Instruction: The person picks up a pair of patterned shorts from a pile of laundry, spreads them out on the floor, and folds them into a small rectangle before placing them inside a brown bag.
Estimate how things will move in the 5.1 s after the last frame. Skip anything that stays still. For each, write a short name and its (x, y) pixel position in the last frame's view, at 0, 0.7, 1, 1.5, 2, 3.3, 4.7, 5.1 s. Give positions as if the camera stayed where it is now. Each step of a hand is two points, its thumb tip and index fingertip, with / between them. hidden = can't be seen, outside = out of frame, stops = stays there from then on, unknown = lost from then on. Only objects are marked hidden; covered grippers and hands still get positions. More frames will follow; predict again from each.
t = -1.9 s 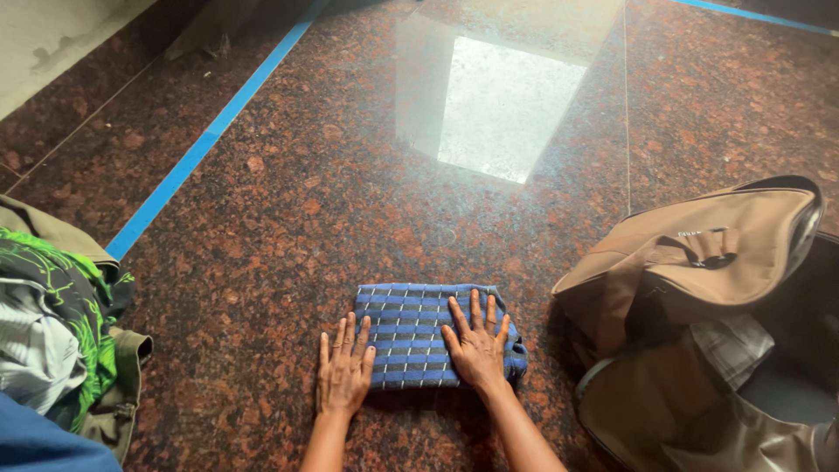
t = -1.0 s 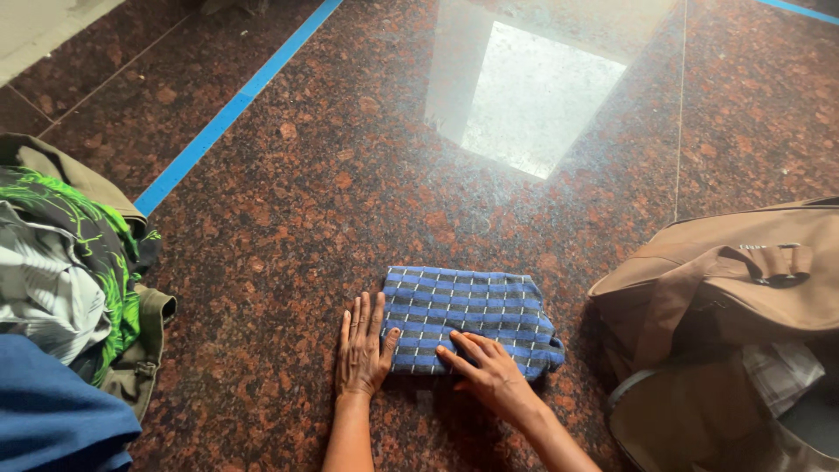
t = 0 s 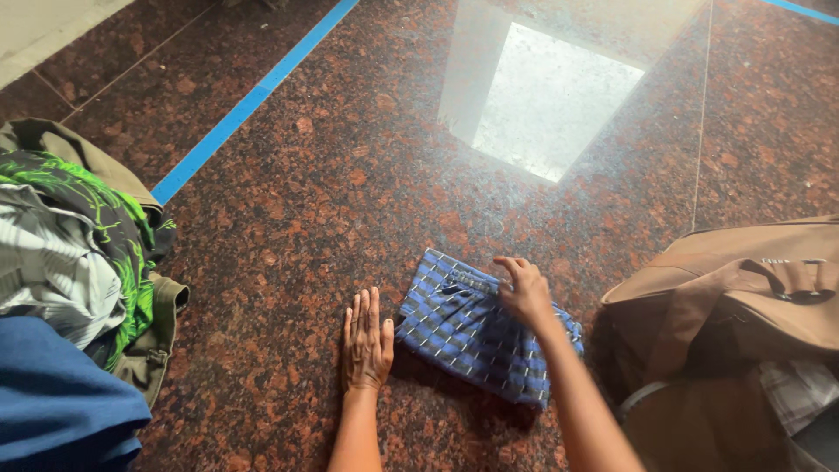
blue patterned shorts: (482, 328) (468, 343) (468, 334) (470, 342) (473, 322) (482, 317) stops
left hand: (385, 320)/(371, 288) (381, 315)/(379, 294) (414, 331)/(409, 306) (424, 320)/(416, 302) (427, 318)/(419, 293) (427, 319)/(421, 292) (407, 312)/(403, 285) (401, 314)/(413, 286)
right hand: (505, 283)/(497, 258) (439, 347)/(445, 316) (438, 342)/(445, 310) (499, 323)/(523, 303) (517, 291)/(536, 273) (489, 284)/(501, 266) (458, 287)/(467, 258) (464, 304)/(486, 271)

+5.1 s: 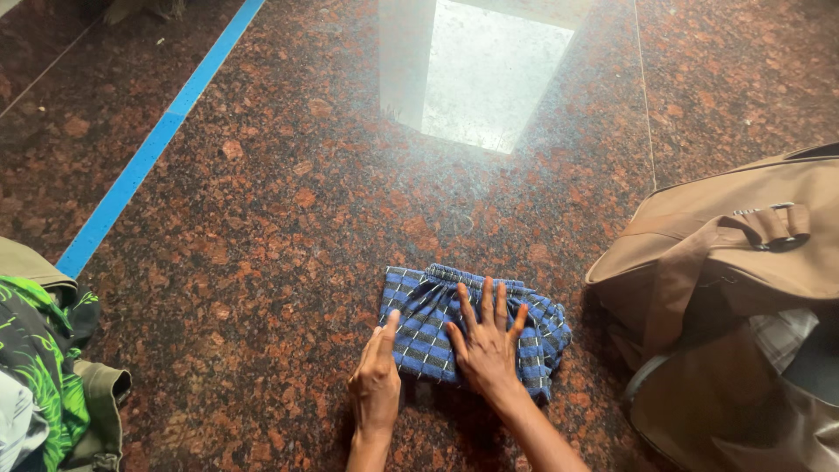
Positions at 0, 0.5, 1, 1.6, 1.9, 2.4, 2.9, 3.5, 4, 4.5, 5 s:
blue patterned shorts: (472, 330) (471, 334) (449, 369) (451, 363) (446, 363) (447, 360) (450, 312) (444, 315) (441, 314) (451, 328) (452, 332)
left hand: (382, 348)/(389, 316) (388, 349)/(402, 329) (440, 362)/(425, 324) (444, 364)/(425, 322) (442, 367)/(424, 325) (436, 368)/(420, 326) (384, 352)/(351, 326) (360, 353)/(352, 357) (352, 352)/(347, 359) (366, 354)/(363, 358) (359, 364)/(365, 359)
right hand: (448, 326)/(464, 287) (465, 329)/(475, 292) (451, 361)/(455, 323) (488, 318)/(501, 304) (492, 310)/(498, 309) (442, 332)/(444, 303) (446, 285)/(455, 253) (413, 311)/(405, 286) (409, 315)/(402, 283) (415, 332)/(408, 301) (417, 332)/(408, 302)

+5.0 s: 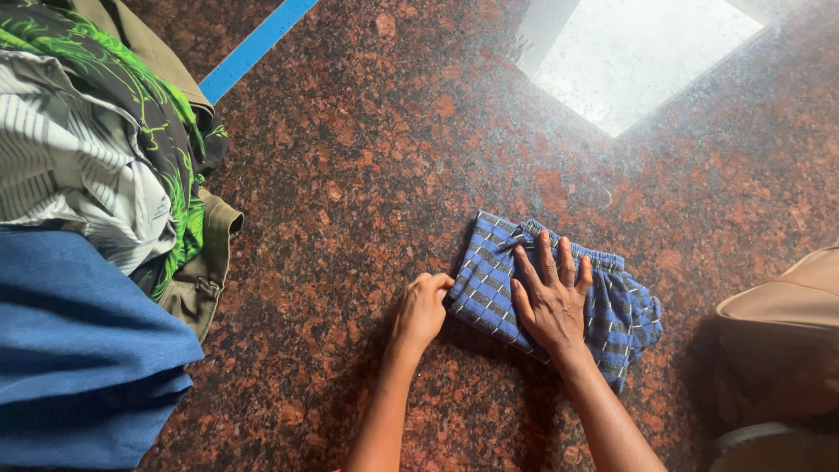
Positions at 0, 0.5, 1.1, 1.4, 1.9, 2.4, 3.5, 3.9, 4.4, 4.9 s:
blue patterned shorts: (551, 296) (559, 295) (558, 296) (547, 282) (506, 286) (468, 269) (390, 234) (381, 222) stops
left hand: (443, 287)/(448, 285) (475, 284)/(461, 273) (449, 291)/(443, 294) (435, 277)/(435, 276) (459, 266)/(454, 241) (431, 271)/(410, 231) (391, 276)/(356, 236) (365, 276)/(327, 245) (364, 277)/(329, 249) (382, 270)/(356, 235)
right hand: (515, 282)/(519, 248) (516, 286)/(517, 247) (515, 285)/(514, 249) (503, 267)/(506, 229) (476, 271)/(478, 240) (450, 250)/(462, 209) (383, 222)/(376, 180) (330, 220)/(327, 176) (380, 190)/(378, 157) (399, 187)/(413, 151)

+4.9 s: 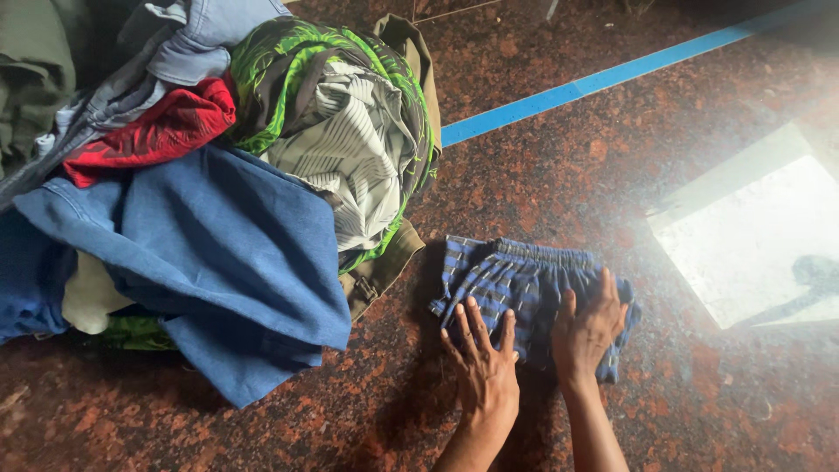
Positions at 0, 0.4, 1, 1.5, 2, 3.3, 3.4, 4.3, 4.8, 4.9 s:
blue patterned shorts: (535, 304) (534, 311) (537, 311) (537, 318) (617, 375) (618, 448) (616, 446) outside outside outside
left hand: (513, 351)/(508, 309) (496, 361)/(508, 315) (500, 361)/(508, 318) (499, 358)/(510, 322) (529, 376)/(526, 341) (529, 374)/(541, 348) (531, 375)/(541, 348) (587, 445)/(601, 403) (564, 464)/(544, 405) outside/(562, 438)
right hand: (567, 291)/(599, 269) (577, 269)/(598, 261) (580, 307)/(597, 304) (542, 305)/(554, 282) (622, 373)/(649, 349) (577, 368)/(590, 346) (588, 372)/(613, 349) outside outside outside

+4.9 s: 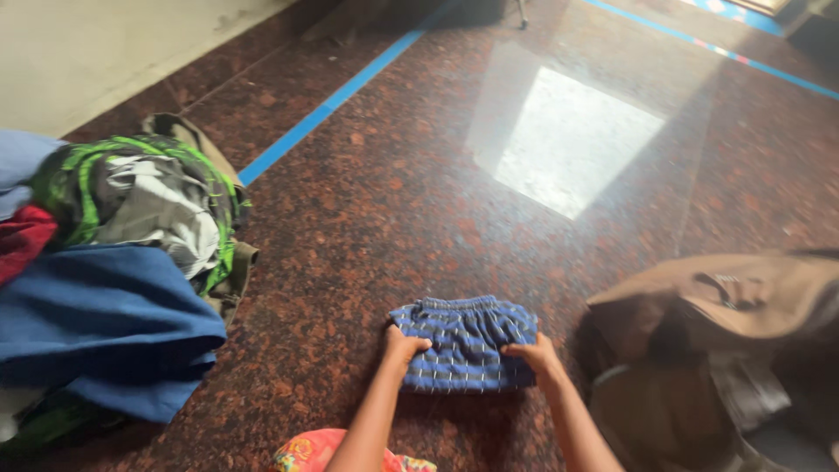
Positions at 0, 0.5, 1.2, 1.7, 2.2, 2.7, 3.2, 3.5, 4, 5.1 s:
blue patterned shorts: (464, 345) (653, 310) outside (753, 409) (746, 428) (786, 433) (792, 442) (779, 437) (793, 437) (819, 413)
brown duffel bag: (718, 362) (718, 362) (718, 362) (718, 362) (750, 411) (773, 427) (766, 431) (776, 431) (811, 429) (802, 407)
left hand: (433, 340)/(415, 317) (606, 309)/(579, 265) (795, 417)/(766, 371) (761, 438)/(735, 412) outside/(694, 433) outside/(722, 453) outside outside (706, 385)/(713, 345) (704, 318)/(730, 298)
right hand: (501, 346)/(514, 331) (740, 337)/(763, 306) outside (803, 392)/(817, 378) (820, 418)/outside outside outside/(758, 431) (712, 467)/(707, 423) (725, 467)/(719, 419) (749, 422)/(755, 392)

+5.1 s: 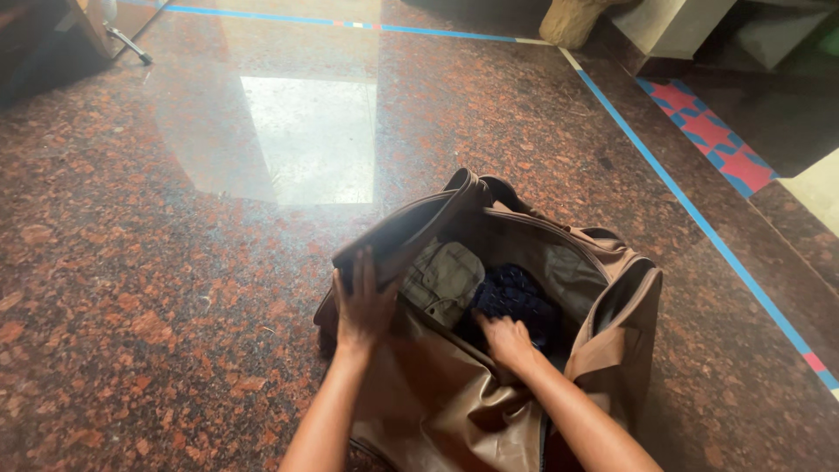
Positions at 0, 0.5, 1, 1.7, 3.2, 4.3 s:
blue patterned shorts: (514, 307) (506, 316) (505, 302) (546, 336) (531, 299) (531, 299)
brown duffel bag: (490, 328) (480, 328) (483, 327) (537, 347) (538, 367) (538, 349)
left hand: (397, 298)/(402, 269) (424, 268)/(447, 237) (399, 270)/(405, 226) (469, 284)/(499, 235) (445, 279)/(470, 255) (440, 280)/(463, 253)
right hand: (485, 345)/(478, 316) (495, 363)/(492, 300) (486, 369)/(491, 304) (517, 397)/(540, 344) (471, 319)/(475, 292) (483, 254)/(492, 224)

